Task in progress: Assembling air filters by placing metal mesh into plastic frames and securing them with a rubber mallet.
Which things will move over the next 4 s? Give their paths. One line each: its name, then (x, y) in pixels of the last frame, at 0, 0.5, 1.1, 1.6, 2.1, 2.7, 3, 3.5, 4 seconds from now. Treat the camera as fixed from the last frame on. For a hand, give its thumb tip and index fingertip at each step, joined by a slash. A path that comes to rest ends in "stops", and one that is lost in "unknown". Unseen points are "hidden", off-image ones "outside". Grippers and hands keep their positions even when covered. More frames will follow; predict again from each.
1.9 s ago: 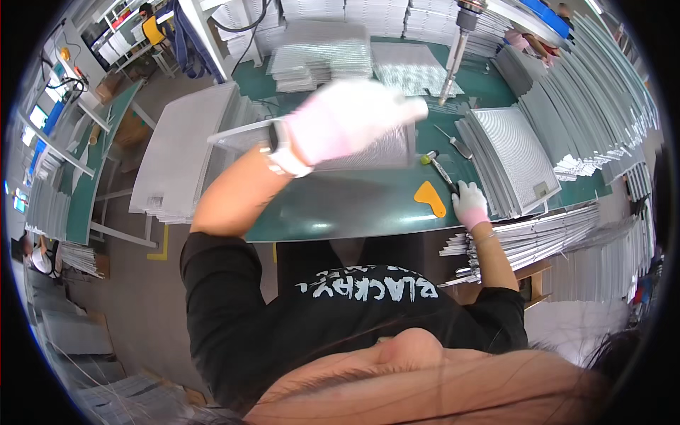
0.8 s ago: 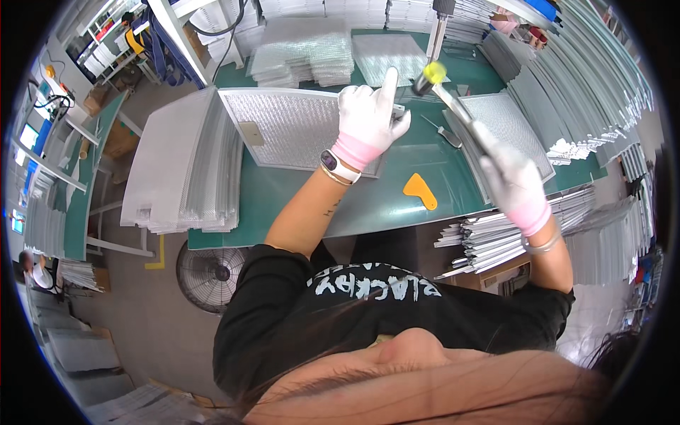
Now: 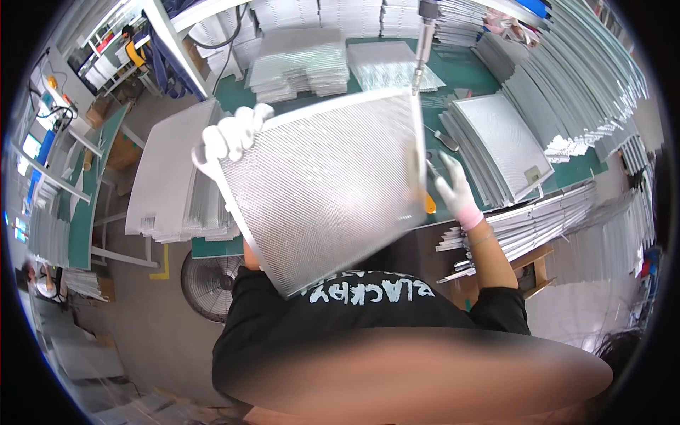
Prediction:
framed metal mesh filter: (324, 183) (482, 138) (504, 139) stops
yellow-tipped rubber mallet: (436, 175) (439, 189) (439, 189) (439, 189) (438, 189) (537, 220) (530, 227) (574, 189) (562, 179)
fine notched mesh sheet: (167, 170) (167, 170) (172, 163) (158, 156) (314, 164) (330, 165) stops
left hand: (204, 140)/(233, 159) (258, 152)/(261, 125) (182, 207)/(157, 201) (117, 192)/(117, 188) (311, 242)/(293, 212) (487, 182)/(498, 165) (496, 186)/(509, 173) (493, 186)/(509, 174) (490, 184)/(508, 170)
right hand: (439, 179)/(439, 158) (533, 170)/(539, 164) (543, 168)/(543, 165) (502, 181)/(513, 168) (441, 204)/(445, 187) (532, 241)/(542, 221) (529, 244)/(534, 225) (567, 200)/(573, 187) (557, 196)/(563, 180)

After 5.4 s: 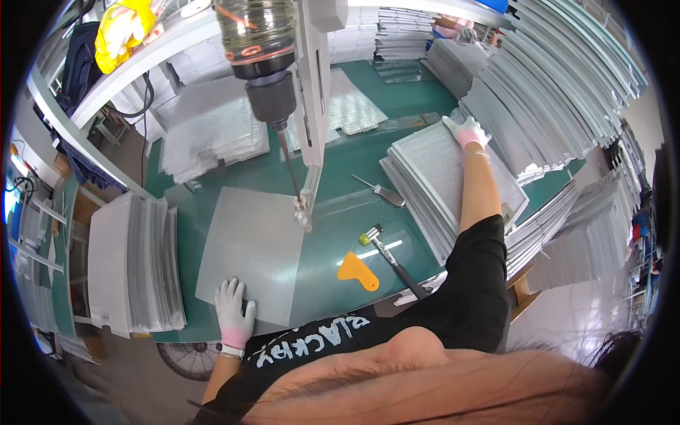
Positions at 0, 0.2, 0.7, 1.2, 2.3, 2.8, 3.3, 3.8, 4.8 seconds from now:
coarse notched mesh sheet: (210, 119) (210, 119) (210, 119) (210, 119) (210, 119) (210, 119) (206, 115) (202, 115) (251, 249)
left hand: (251, 303)/(241, 285) (250, 303)/(240, 285) (250, 303)/(241, 285) (251, 303)/(241, 285) (252, 299)/(242, 282) (273, 293)/(261, 273) (193, 164)/(171, 152) (157, 108)/(146, 94) (242, 295)/(224, 274)
right hand: (444, 119)/(469, 120) (442, 117)/(468, 120) (444, 117)/(463, 119) (446, 105)/(462, 104) (469, 90)/(469, 94) (354, 256)/(348, 241) (254, 132)/(259, 110) (261, 117)/(272, 95) (306, 255)/(308, 220)

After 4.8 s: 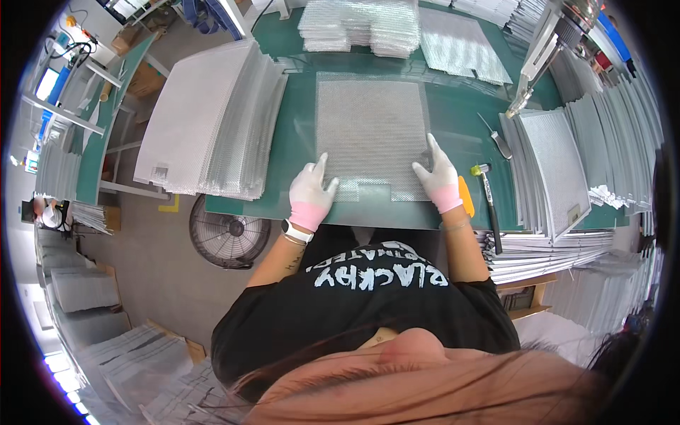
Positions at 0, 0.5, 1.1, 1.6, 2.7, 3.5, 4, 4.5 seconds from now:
shiny notched mesh sheet: (459, 45) (459, 45) (463, 45) (462, 43) (370, 122) (379, 133) (382, 138) (382, 138)
left hand: (336, 181)/(325, 154) (335, 181)/(325, 155) (334, 184)/(333, 157) (334, 181)/(333, 153) (336, 168)/(310, 134) (341, 167)/(323, 135) (309, 154)/(308, 126) (288, 150)/(294, 124)
right hand: (416, 164)/(431, 133) (414, 166)/(423, 143) (448, 72)/(462, 69) (441, 67)/(442, 55) (433, 175)/(445, 143) (419, 178)/(425, 162) (492, 291)/(496, 287) (486, 287)/(491, 289)

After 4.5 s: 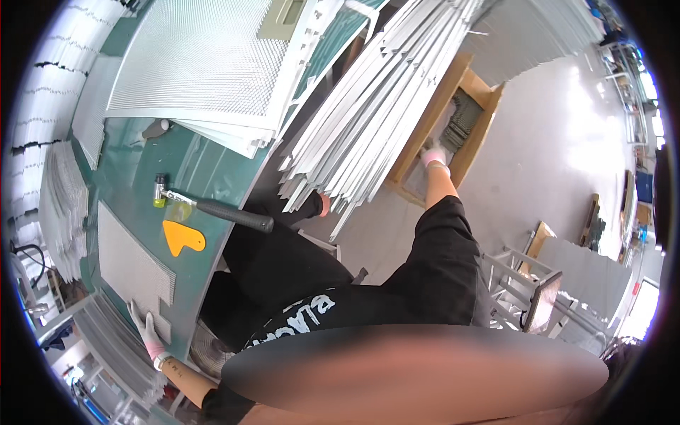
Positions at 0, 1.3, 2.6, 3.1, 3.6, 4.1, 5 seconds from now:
shiny notched mesh sheet: (133, 266) (133, 266) (133, 266) (133, 266) (133, 266) (133, 266) (145, 293)
stack of olive plastic latch plates: hidden (464, 128) (457, 132) (430, 171) (431, 179) (319, 227) (114, 164)
left hand: (148, 315)/(132, 299) (133, 321)/(126, 306) (135, 316)/(126, 305) (141, 306)/(130, 296) (147, 301)/(133, 293) (161, 290)/(141, 284) (178, 310)/(152, 303)
right hand: (422, 150)/(431, 143) (463, 138)/(467, 125) (452, 148)/(453, 121) (429, 182)/(430, 154) (422, 180)/(434, 157) (326, 291)/(326, 185) (130, 191)/(125, 189)

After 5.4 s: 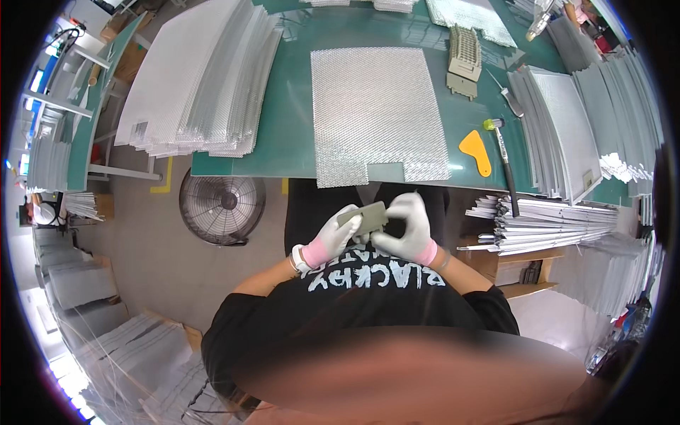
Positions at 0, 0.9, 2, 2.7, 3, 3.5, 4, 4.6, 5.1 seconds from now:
shiny notched mesh sheet: (377, 112) (377, 112) (379, 115) (386, 142) (390, 152) (401, 98) stops
olive plastic latch plate: (363, 219) (386, 198) (391, 185) (420, 205) (417, 215) (408, 178) (396, 142) stops
bendable silver frame strip: hidden hidden hidden hidden hidden (556, 227) (487, 239) (451, 254) (431, 246)
left hand: (362, 215)/(370, 217) (359, 191)/(369, 196) (393, 160)/(401, 136) (410, 190)/(421, 161) (405, 199)/(419, 171) (411, 173)/(428, 155) (432, 242)/(447, 231) (234, 152)/(274, 166) (351, 191)/(332, 160)
right hand: (375, 227)/(387, 214) (393, 191)/(389, 196) (395, 189)/(379, 198) (419, 194)/(409, 196) (419, 194)/(413, 192) (501, 226)/(502, 221) (412, 248)/(410, 242) (591, 244)/(585, 234) (477, 101)/(468, 104)

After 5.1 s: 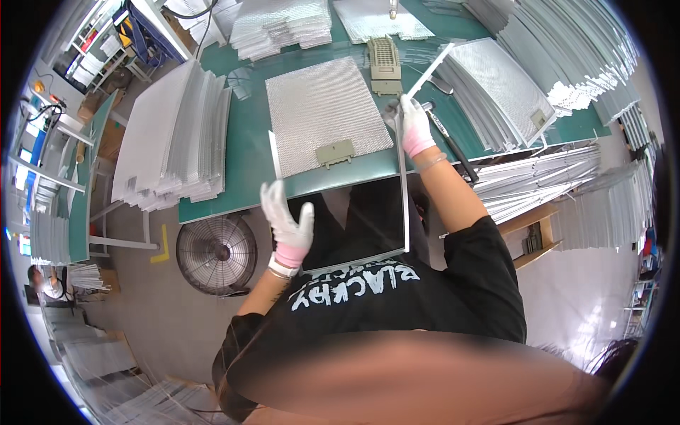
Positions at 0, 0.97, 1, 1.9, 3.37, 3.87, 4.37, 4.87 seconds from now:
shiny notched mesh sheet: (325, 115) (294, 96) (291, 95) (301, 97) (284, 83) outside (288, 42) (289, 80)
olive plastic latch plate: (335, 153) (284, 140) (284, 138) (307, 135) (303, 156) (276, 51) (301, 118) (296, 137)
bendable silver frame strip: (406, 239) (392, 231) (391, 230) (401, 237) (397, 227) (364, 141) (368, 143) (358, 136)
left hand: (307, 205)/(284, 182) (331, 135)/(339, 129) (338, 133)/(343, 128) (361, 119)/(366, 114) (235, 177)/(230, 150) (213, 79)/(201, 70) (251, 129)/(246, 115) (236, 122)/(230, 108)
right hand: (401, 95)/(395, 100) (373, 175)/(372, 151) (372, 175)/(371, 153) (385, 187)/(387, 163) (379, 123)/(375, 115) (365, 36)/(370, 36) (371, 90)/(365, 71) (370, 77)/(366, 64)

